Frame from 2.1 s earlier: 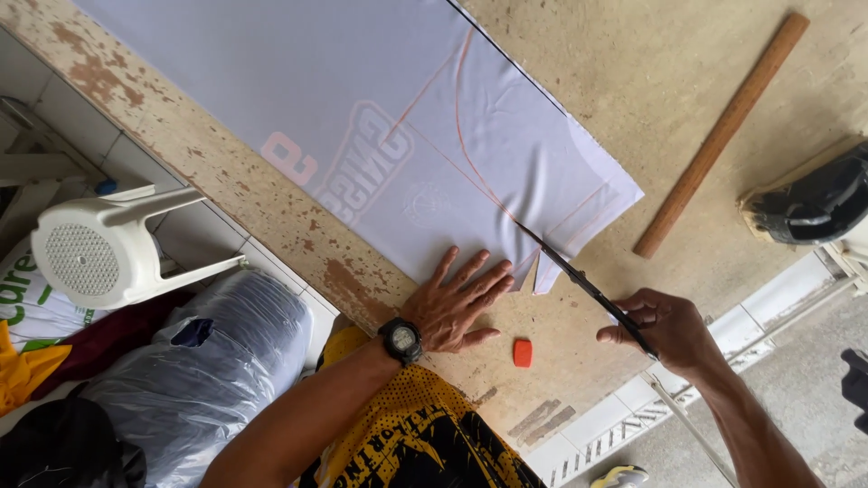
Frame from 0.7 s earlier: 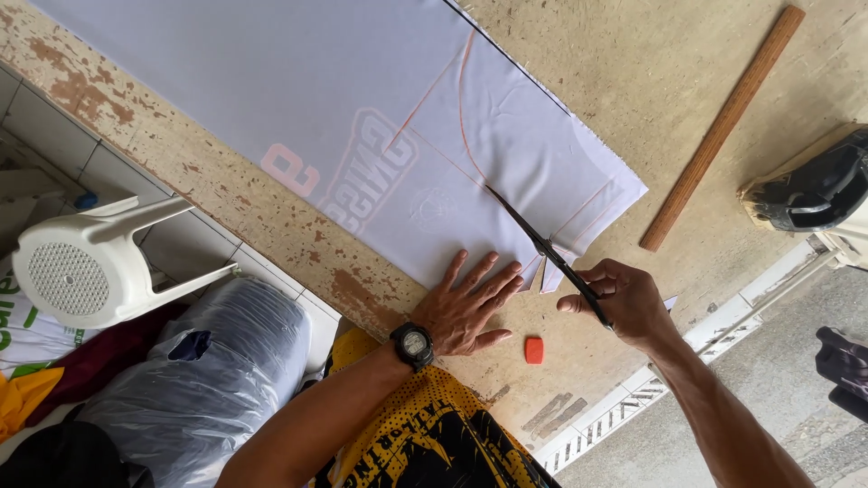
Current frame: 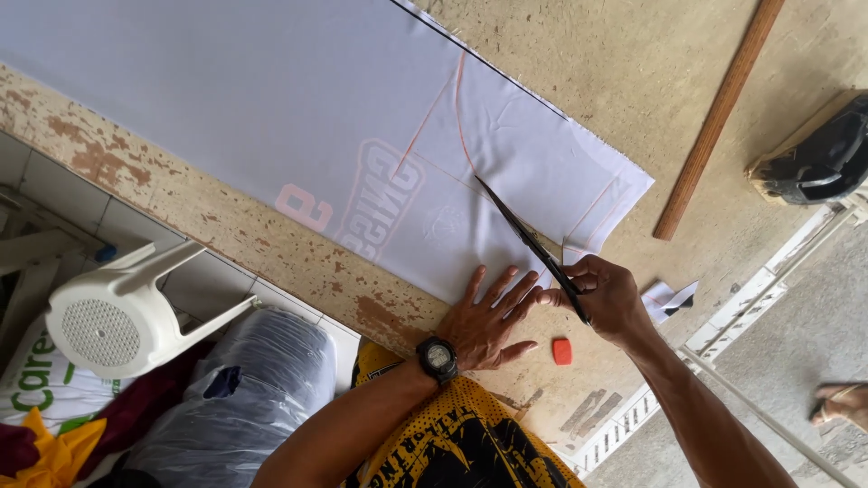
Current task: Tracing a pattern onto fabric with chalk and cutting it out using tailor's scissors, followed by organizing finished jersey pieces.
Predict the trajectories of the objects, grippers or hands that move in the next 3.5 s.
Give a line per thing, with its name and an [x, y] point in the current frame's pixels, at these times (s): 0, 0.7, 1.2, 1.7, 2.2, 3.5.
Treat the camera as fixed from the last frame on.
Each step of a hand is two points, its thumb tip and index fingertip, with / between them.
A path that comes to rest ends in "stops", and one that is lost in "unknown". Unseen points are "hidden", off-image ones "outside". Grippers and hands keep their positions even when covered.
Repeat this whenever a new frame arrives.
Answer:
black tailor's scissors: [533, 244] [500, 226] [479, 212] [464, 197] [458, 178] [543, 433]
curved white fabric offcut: [549, 165] [549, 165] [549, 165] [549, 165] [549, 165] [615, 215]
left hand: [533, 341]/[542, 289] [500, 365]/[509, 333] [443, 340]/[457, 312] [406, 312]/[424, 286] [396, 286]/[418, 263] [603, 166]/[631, 158]
right hand: [540, 299]/[559, 277] [493, 281]/[522, 281] [462, 267]/[488, 267] [435, 233]/[464, 246] [424, 207]/[451, 225] [481, 471]/[511, 456]

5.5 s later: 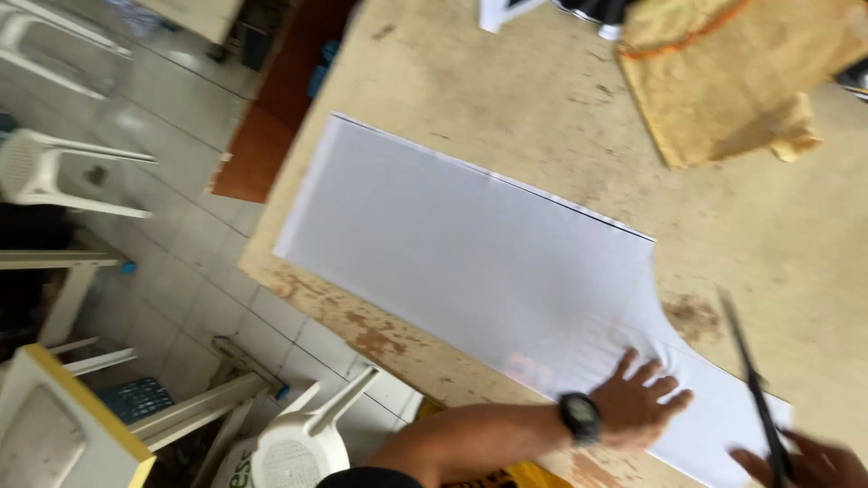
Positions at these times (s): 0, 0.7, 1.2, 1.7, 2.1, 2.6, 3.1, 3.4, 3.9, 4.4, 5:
black tailor's scissors: hidden [755, 291] [798, 266] hidden hidden hidden hidden [747, 275] stops
white jersey fabric panel: [509, 285] [509, 285] [509, 285] [462, 272] [480, 274] [477, 272] [462, 262] [469, 254] [461, 255] [463, 254] [478, 259]
left hand: [659, 424]/[696, 394] [471, 178]/[473, 172] [342, 155]/[339, 149] [332, 128]/[329, 126] [328, 129]/[324, 125] [332, 130]/[329, 121] [320, 133]/[317, 127] [311, 133]/[317, 130] [330, 121]/[329, 109] [348, 137]/[344, 130] [366, 154]/[353, 128]

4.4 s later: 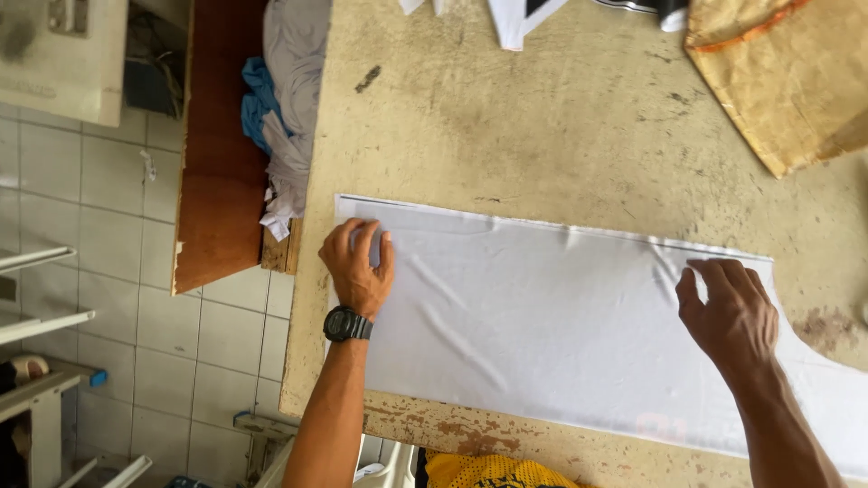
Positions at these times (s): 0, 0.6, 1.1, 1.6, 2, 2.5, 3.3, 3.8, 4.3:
black tailor's scissors: outside outside outside outside outside [854, 294] [839, 281] [830, 279] [802, 272]
white jersey fabric panel: [570, 332] [554, 323] stops
left hand: [382, 229]/[373, 222] [411, 243]/[384, 216] [584, 284]/[582, 257] [731, 338]/[745, 311] [774, 338]/[774, 308] [765, 336]/[767, 307] stops
right hand: [688, 271]/[692, 264] [762, 381]/[770, 367] [744, 329]/[741, 311] outside outside outside outside outside/[867, 291] [856, 323]/[844, 289]

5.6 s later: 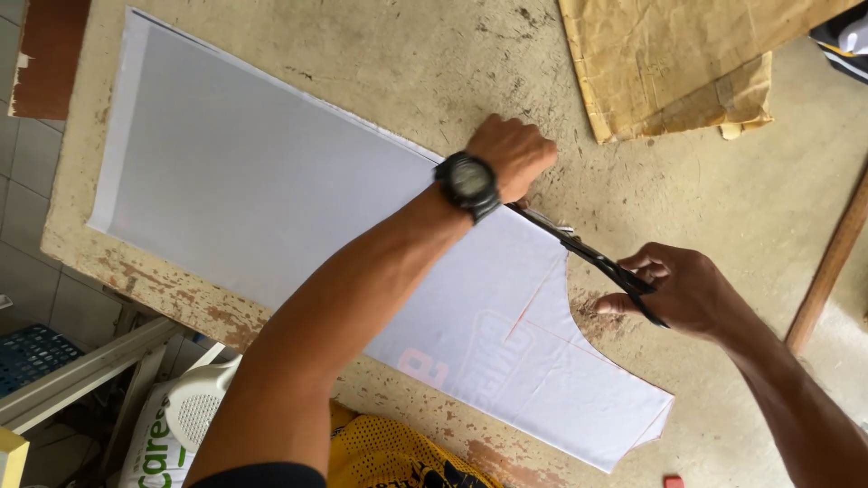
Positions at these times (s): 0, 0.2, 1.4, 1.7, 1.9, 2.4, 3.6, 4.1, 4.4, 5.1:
black tailor's scissors: [576, 247] [569, 241] [517, 208] [509, 208] [494, 199] [470, 182] [419, 157] [392, 145] [389, 144] [351, 128]
left hand: [521, 172]/[519, 169] [519, 180]/[529, 153] [552, 188]/[532, 153] [470, 149]/[472, 127] [476, 160]/[473, 126] [481, 148]/[477, 125] [427, 127]/[413, 78] [396, 133]/[399, 55] [397, 133]/[398, 57] [359, 119]/[373, 25]
right hand: [603, 311]/[621, 279] [599, 303]/[613, 271] [536, 261]/[555, 240] [537, 260]/[554, 236] [520, 251]/[538, 226] [494, 234]/[514, 212] [438, 208]/[463, 190] [412, 195]/[437, 179] [402, 194]/[430, 175] [366, 179]/[395, 161]

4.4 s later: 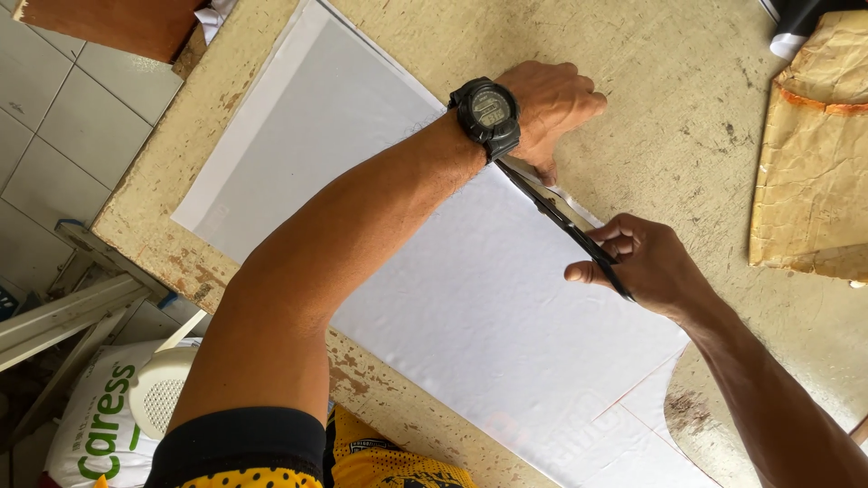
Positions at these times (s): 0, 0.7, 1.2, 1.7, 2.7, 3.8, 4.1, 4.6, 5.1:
black tailor's scissors: [552, 210] [521, 186] [503, 174] [484, 154] [442, 119] [403, 81] [396, 74] [478, 255] [457, 406]
long thin white fabric strip: [576, 206] [576, 206] [576, 206] [576, 206] [576, 206] hidden hidden [458, 5] [323, 12]
left hand: [549, 194]/[574, 119] [508, 167]/[558, 78] [513, 170]/[554, 82] [481, 145]/[528, 46] [437, 108]/[483, 0] [410, 80]/outside [410, 82]/outside outside [235, 105]/[271, 89]
right hand: [565, 271]/[585, 252] [536, 249]/[558, 231] [516, 235]/[542, 222] [496, 216]/[524, 203] [456, 180]/[484, 170] [414, 142]/[448, 130] [397, 129]/[432, 119] [459, 340]/[510, 301] outside/[460, 453]

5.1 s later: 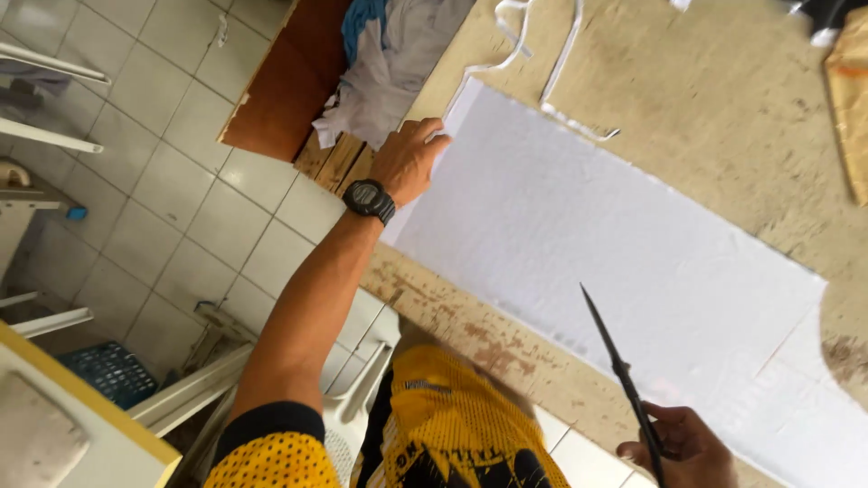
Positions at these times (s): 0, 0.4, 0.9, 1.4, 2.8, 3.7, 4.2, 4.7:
black tailor's scissors: [623, 371] [433, 362] [372, 279] [370, 274] [411, 204] [433, 169] [442, 147] [459, 208]
left hand: [418, 153]/[444, 137] [400, 190]/[405, 174] [376, 245]/[383, 233] [376, 241]/[376, 237] [373, 247]/[378, 241] [371, 247]/[374, 244] [370, 247]/[371, 243] [419, 111]/[421, 99]
right hand: [618, 452]/[636, 417] [417, 407]/[434, 402] [331, 310]/[351, 315] [324, 307]/[345, 318] [377, 229]/[389, 246] [398, 186]/[415, 210] [415, 158]/[429, 187] [426, 239]/[444, 251]

